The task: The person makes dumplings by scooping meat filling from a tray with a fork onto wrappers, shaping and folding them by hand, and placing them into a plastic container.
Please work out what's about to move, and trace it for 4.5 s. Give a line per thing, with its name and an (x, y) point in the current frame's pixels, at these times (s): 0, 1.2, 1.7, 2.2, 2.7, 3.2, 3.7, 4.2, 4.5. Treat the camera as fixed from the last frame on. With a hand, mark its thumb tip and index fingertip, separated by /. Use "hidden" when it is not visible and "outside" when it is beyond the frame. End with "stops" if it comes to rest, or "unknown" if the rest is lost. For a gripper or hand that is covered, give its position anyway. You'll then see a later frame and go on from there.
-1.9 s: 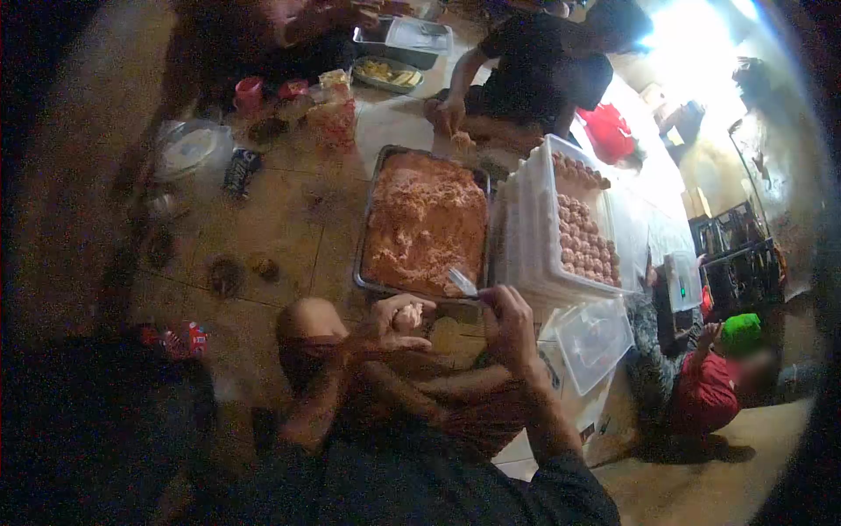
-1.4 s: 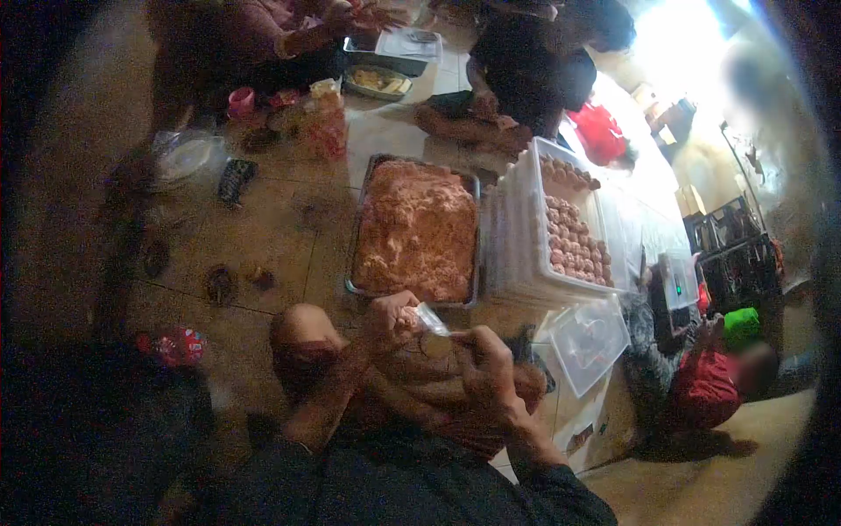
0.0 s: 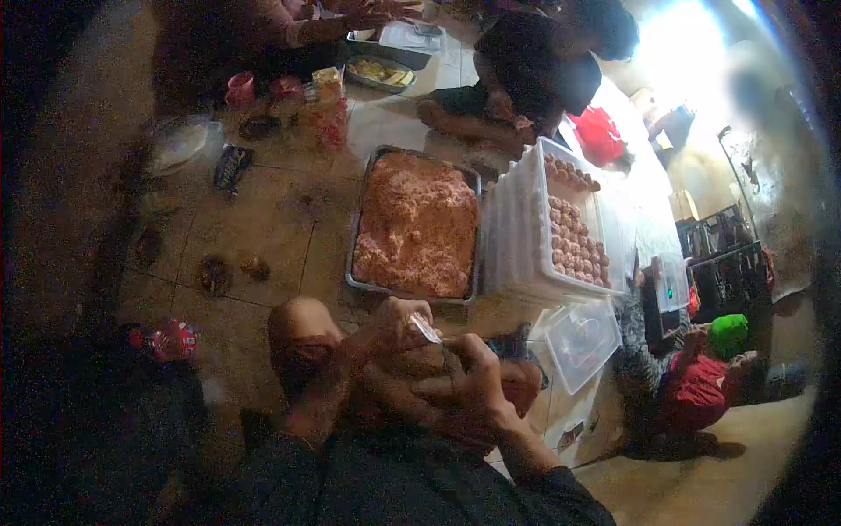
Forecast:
metal fork: (436, 338) (450, 265) (456, 278) (456, 278) (456, 278) (453, 272) (467, 229) hidden hidden
meat-filled dumpling: (414, 325) (436, 301) (607, 244) (584, 212) hidden hidden hidden hidden hidden
left hand: (425, 334)/(422, 319) (396, 285)/(438, 294) (454, 339)/(460, 312) (420, 343)/(420, 333) (432, 346)/(431, 340) (432, 354)/(438, 344) (441, 349)/(447, 339) (456, 333)/(449, 331) (455, 336)/(452, 334)
right hand: (456, 348)/(458, 342) (456, 278)/(458, 256) (600, 243)/(604, 231) (581, 203)/(587, 209) (588, 204)/(588, 199) (462, 266)/(466, 261) (470, 244)/(469, 229) (461, 229)/(458, 217) (466, 206)/(463, 196)

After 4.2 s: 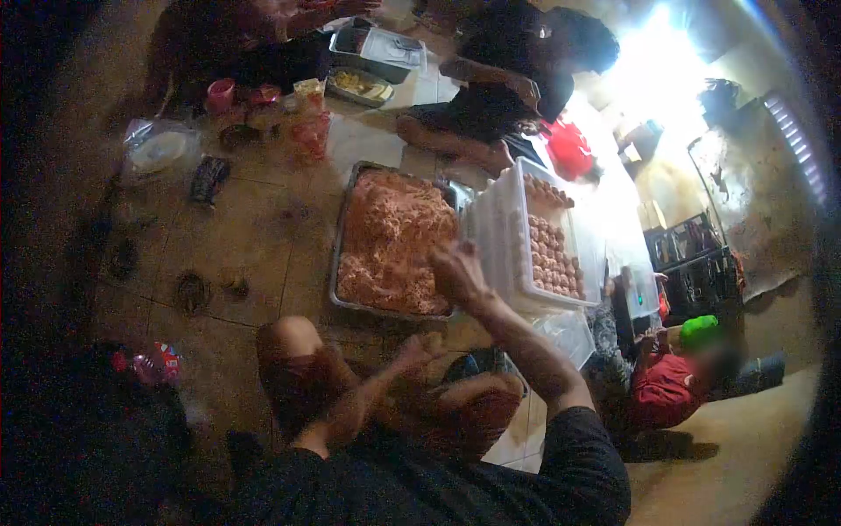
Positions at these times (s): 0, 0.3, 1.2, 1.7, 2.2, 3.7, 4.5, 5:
metal fork: hidden hidden (454, 268) (453, 263) (446, 244) (431, 315) (437, 310) (445, 280)
left hand: (436, 348)/(428, 346) (438, 351)/(433, 349) (393, 314)/(398, 308) (400, 322)/(402, 315) (400, 328)/(407, 329) (358, 280)/(418, 289) (366, 296)/(376, 288) (358, 279)/(411, 281)
right hand: (444, 248)/(440, 236) (446, 224)/(444, 214) (466, 276)/(464, 271) (461, 269)/(462, 266) (451, 247)/(452, 237) (455, 334)/(440, 318) (447, 322)/(451, 309) (448, 280)/(446, 277)

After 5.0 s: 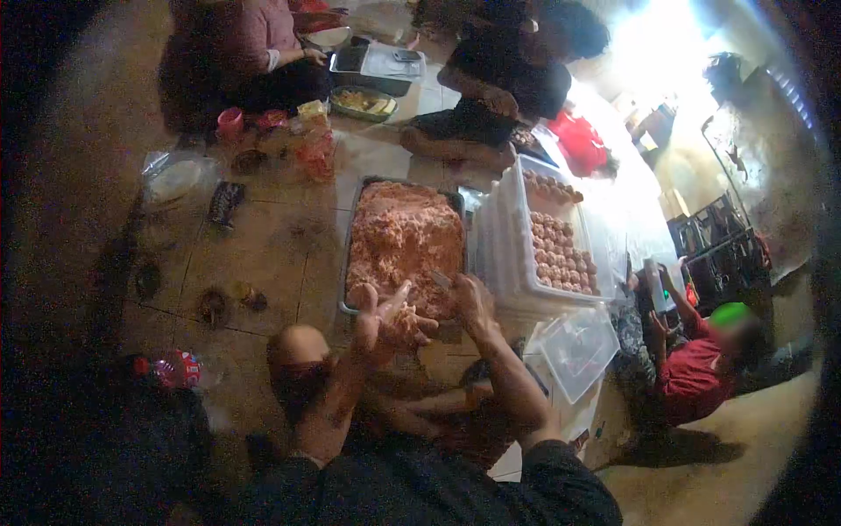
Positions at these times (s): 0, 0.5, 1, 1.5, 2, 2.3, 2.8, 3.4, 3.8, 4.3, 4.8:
metal fork: (447, 283) (445, 286) (431, 317) (443, 315) (431, 317) (419, 330) (429, 330) (437, 330) (463, 308) (447, 330) (443, 346)
round dumpling wrapper: (406, 318) (394, 323) (396, 321) (399, 309) (392, 314) (389, 319) (392, 323) (417, 345) (419, 330) (426, 322) (414, 313)
left hand: (359, 286)/(413, 286) (364, 286)/(423, 296) (361, 284)/(416, 294) (353, 280)/(408, 281) (352, 287)/(404, 280) (353, 288)/(396, 286) (355, 291)/(410, 293) (408, 306)/(415, 301) (414, 312)/(432, 318) (433, 315)/(429, 306) (441, 326)/(428, 314)
right hand: (450, 283)/(449, 280) (455, 300)/(456, 293) (441, 335)/(436, 320) (459, 327)/(452, 318) (442, 333)/(442, 323) (429, 351)/(431, 341) (448, 343)/(445, 336) (434, 338)/(429, 331) (456, 326)/(457, 316) (454, 338)/(446, 332) (441, 359)/(429, 352)

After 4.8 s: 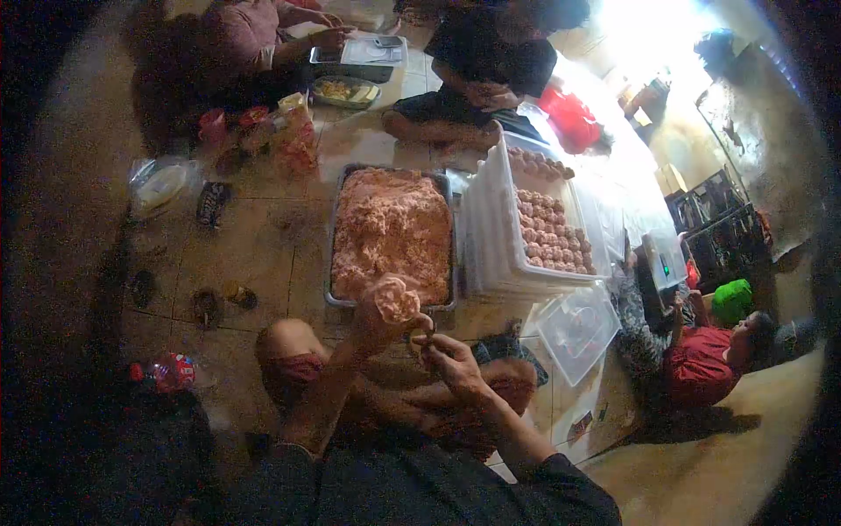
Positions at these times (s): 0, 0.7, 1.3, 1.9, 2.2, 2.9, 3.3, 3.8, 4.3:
metal fork: (430, 334) (433, 333) (434, 343) (429, 345) (447, 328) (427, 279) (428, 289) (421, 326) (425, 295)
round dumpling wrapper: (397, 301) (393, 308) (411, 323) (396, 317) (386, 313) (392, 332) (379, 319) (377, 313) (384, 318)
left hand: (425, 313)/(411, 301) (423, 328)/(408, 304) (437, 339)/(424, 308) (419, 333)/(415, 307) (407, 321)/(404, 301) (406, 341)/(396, 330) (402, 338)/(394, 314) (402, 319)/(392, 297) (408, 334)/(395, 315)
right hand: (428, 347)/(416, 340) (430, 353)/(420, 345) (431, 356)/(421, 343) (432, 365)/(422, 352) (448, 349)/(448, 332) (438, 290)/(436, 278) (441, 302)/(439, 288) (440, 335)/(438, 326) (431, 312)/(433, 303)

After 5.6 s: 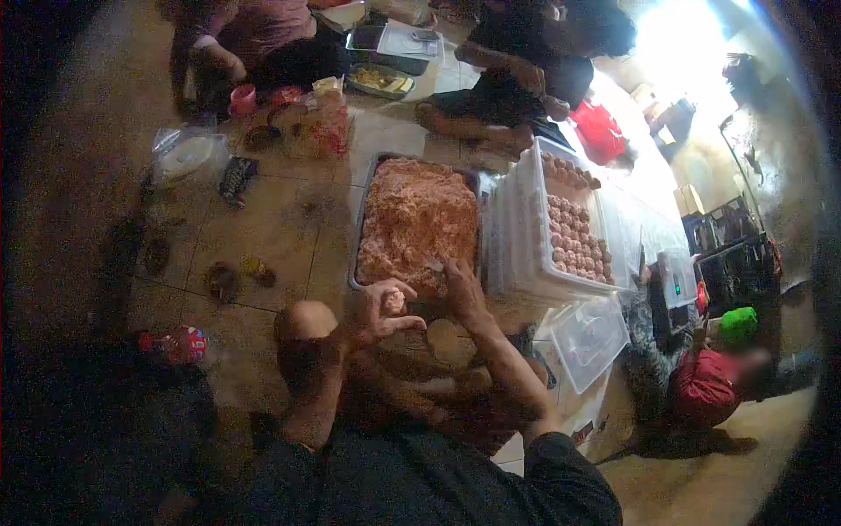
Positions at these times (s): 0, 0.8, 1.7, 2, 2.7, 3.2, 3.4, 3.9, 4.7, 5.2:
metal fork: (440, 268) (431, 299) (475, 302) (490, 299) (472, 307) (453, 312) (481, 304) (464, 302) (453, 314) (475, 281)
round dumpling wrapper: (393, 302) (417, 296) (422, 286) (410, 288) (433, 289) (424, 299) (416, 290) (426, 290) (425, 299) (410, 289)
left hand: (417, 318)/(405, 298) (420, 286)/(423, 266) (440, 295)/(427, 287) (439, 285)/(431, 283) (439, 317)/(433, 271) (448, 309)/(439, 271) (440, 302)/(431, 289) (446, 296)/(438, 289) (443, 310)/(434, 291) (425, 293)/(416, 279)
right hand: (447, 272)/(447, 264) (437, 305)/(435, 300) (485, 320)/(486, 309) (494, 315)/(497, 307) (482, 323)/(483, 316) (472, 319)/(473, 313) (492, 315)/(494, 309) (471, 314)/(472, 309) (467, 318)/(468, 313) (470, 283)/(471, 276)

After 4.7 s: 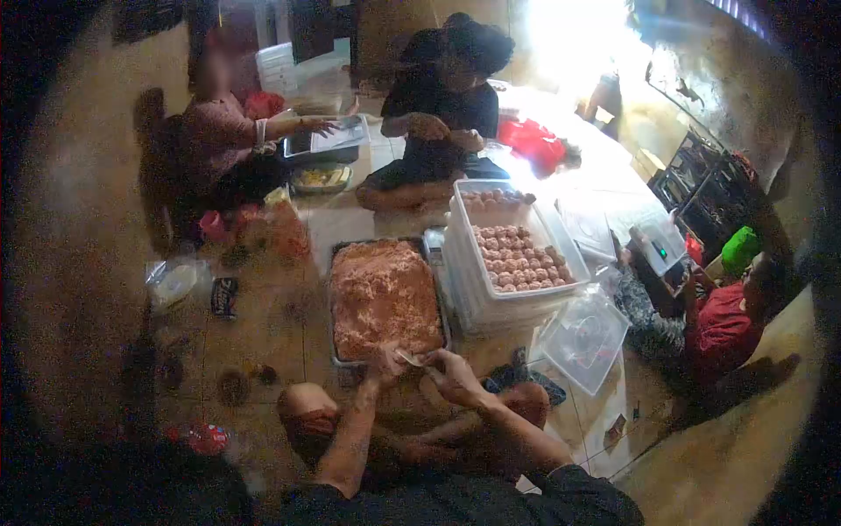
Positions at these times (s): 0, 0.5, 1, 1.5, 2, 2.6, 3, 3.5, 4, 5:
metal fork: (417, 363) (431, 330) stops
round dumpling wrapper: (398, 358) (384, 353) (418, 332) (543, 227) (539, 245) hidden hidden hidden hidden hidden
dark blue cloth: (523, 379) (523, 379) (523, 379) (523, 379) (523, 379) (519, 379) (532, 387) (585, 343) (592, 356) (587, 382)
left hand: (416, 363)/(405, 349) (397, 353)/(389, 344) (413, 339)/(422, 323) (426, 400)/(424, 392) (427, 395)/(420, 390) (440, 395)/(437, 390) (510, 379)/(508, 375) (553, 340)/(556, 345) (571, 348)/(567, 345) (570, 355)/(568, 327)
right hand: (431, 363)/(433, 358) (428, 332)/(429, 326) (426, 339)/(423, 310) (542, 218)/(540, 214) (539, 235)/(541, 231) (546, 400)/(550, 383) (531, 398)/(527, 387) (596, 359)/(596, 356) (595, 350)/(597, 347) (585, 356)/(583, 361)

